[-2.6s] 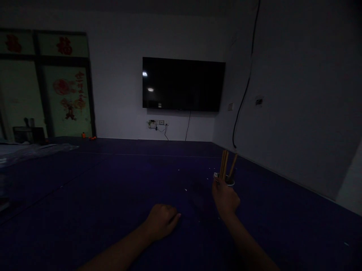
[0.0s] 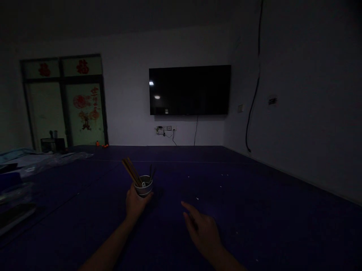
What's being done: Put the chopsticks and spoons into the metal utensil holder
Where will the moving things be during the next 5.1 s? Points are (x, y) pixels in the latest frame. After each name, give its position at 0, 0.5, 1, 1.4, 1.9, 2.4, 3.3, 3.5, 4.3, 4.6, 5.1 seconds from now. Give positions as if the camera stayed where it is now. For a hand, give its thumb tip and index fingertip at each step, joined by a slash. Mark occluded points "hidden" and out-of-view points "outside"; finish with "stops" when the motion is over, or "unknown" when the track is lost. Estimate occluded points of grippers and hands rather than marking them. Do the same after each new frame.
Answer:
left hand: (152, 192)/(140, 183) (152, 192)/(141, 182) (152, 191)/(142, 179) (152, 191)/(142, 179) (147, 186)/(130, 177) (183, 229)/(194, 212) (180, 227)/(191, 213) (180, 227)/(190, 214) unknown
right hand: (186, 216)/(180, 205) (186, 214)/(181, 204) (186, 214)/(181, 206) (186, 214)/(182, 207) (186, 215)/(182, 209) (191, 225)/(179, 224) (190, 227)/(183, 230) (189, 227)/(181, 231) (192, 221)/(178, 215) (192, 224)/(178, 219) (191, 224)/(177, 220)

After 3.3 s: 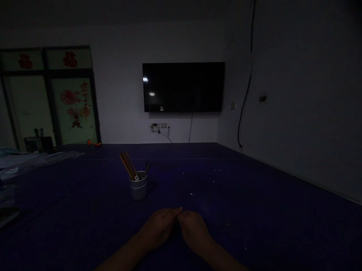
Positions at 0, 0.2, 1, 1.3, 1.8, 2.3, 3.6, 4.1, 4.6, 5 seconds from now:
bunch of wooden chopsticks: (129, 167) (129, 167) (129, 167) (129, 166) (130, 166) (130, 165) (90, 136) (99, 208) (101, 210) (102, 209)
right hand: (184, 221)/(176, 225) (183, 221)/(175, 225) (186, 216)/(171, 211) (185, 218)/(171, 214) (184, 219)/(171, 215) stops

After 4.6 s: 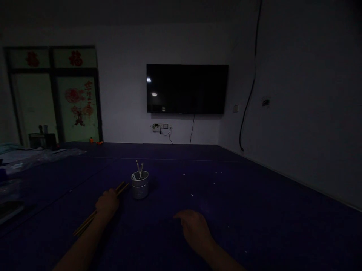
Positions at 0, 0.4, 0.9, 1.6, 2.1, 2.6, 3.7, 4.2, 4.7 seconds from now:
bunch of wooden chopsticks: (103, 207) (104, 206) (104, 206) (108, 203) (109, 201) (114, 209) hidden (101, 212) (101, 212)
left hand: (116, 197)/(115, 196) (116, 195)/(113, 197) (117, 195)/(114, 196) (116, 197)/(116, 198) (117, 195)/(114, 199) (126, 196)/(118, 193) (122, 185)/(117, 187) unknown

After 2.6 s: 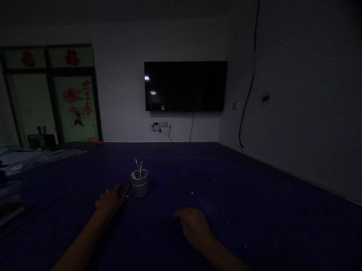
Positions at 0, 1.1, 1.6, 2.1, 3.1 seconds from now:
bunch of wooden chopsticks: (114, 209) hidden (100, 212) stops
left hand: (126, 195)/(118, 193) (122, 185)/(118, 186) unknown

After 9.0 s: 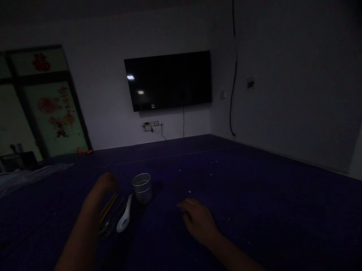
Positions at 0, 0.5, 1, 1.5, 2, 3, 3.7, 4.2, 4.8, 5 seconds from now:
bunch of wooden chopsticks: (107, 210) (107, 210) (107, 210) (107, 210) (107, 210) (107, 210) (107, 210) (107, 210) (101, 220) (99, 221)
left hand: (121, 188)/(118, 185) (167, 198)/(168, 209) (172, 211)/(172, 220) (176, 209)/(175, 219) (180, 213)/(179, 216) (158, 201)/(158, 204) (153, 198)/(150, 193) (128, 192)/(127, 189) (111, 208)/(102, 213) (112, 209)/(104, 214)
right hand: (185, 212)/(175, 209) (181, 207)/(186, 214) (181, 203)/(186, 213) (181, 203)/(187, 213) (179, 203)/(183, 215) (176, 209)/(181, 218) (175, 211)/(181, 221) (179, 206)/(185, 216) (184, 202)/(189, 211) (184, 203)/(188, 211)

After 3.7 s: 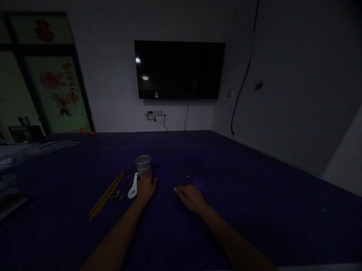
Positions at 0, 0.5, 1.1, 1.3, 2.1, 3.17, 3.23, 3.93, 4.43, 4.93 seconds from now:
left hand: (156, 179)/(152, 174) (136, 170)/(134, 168) (120, 182)/(111, 185) (120, 183)/(112, 186) (120, 183)/(115, 187) (120, 182)/(116, 185) (120, 182)/(116, 186) (117, 183)/(114, 184) stops
right hand: (175, 189)/(178, 198) (178, 186)/(181, 194) (182, 184)/(185, 191) (182, 184)/(185, 191) (179, 186)/(183, 194) stops

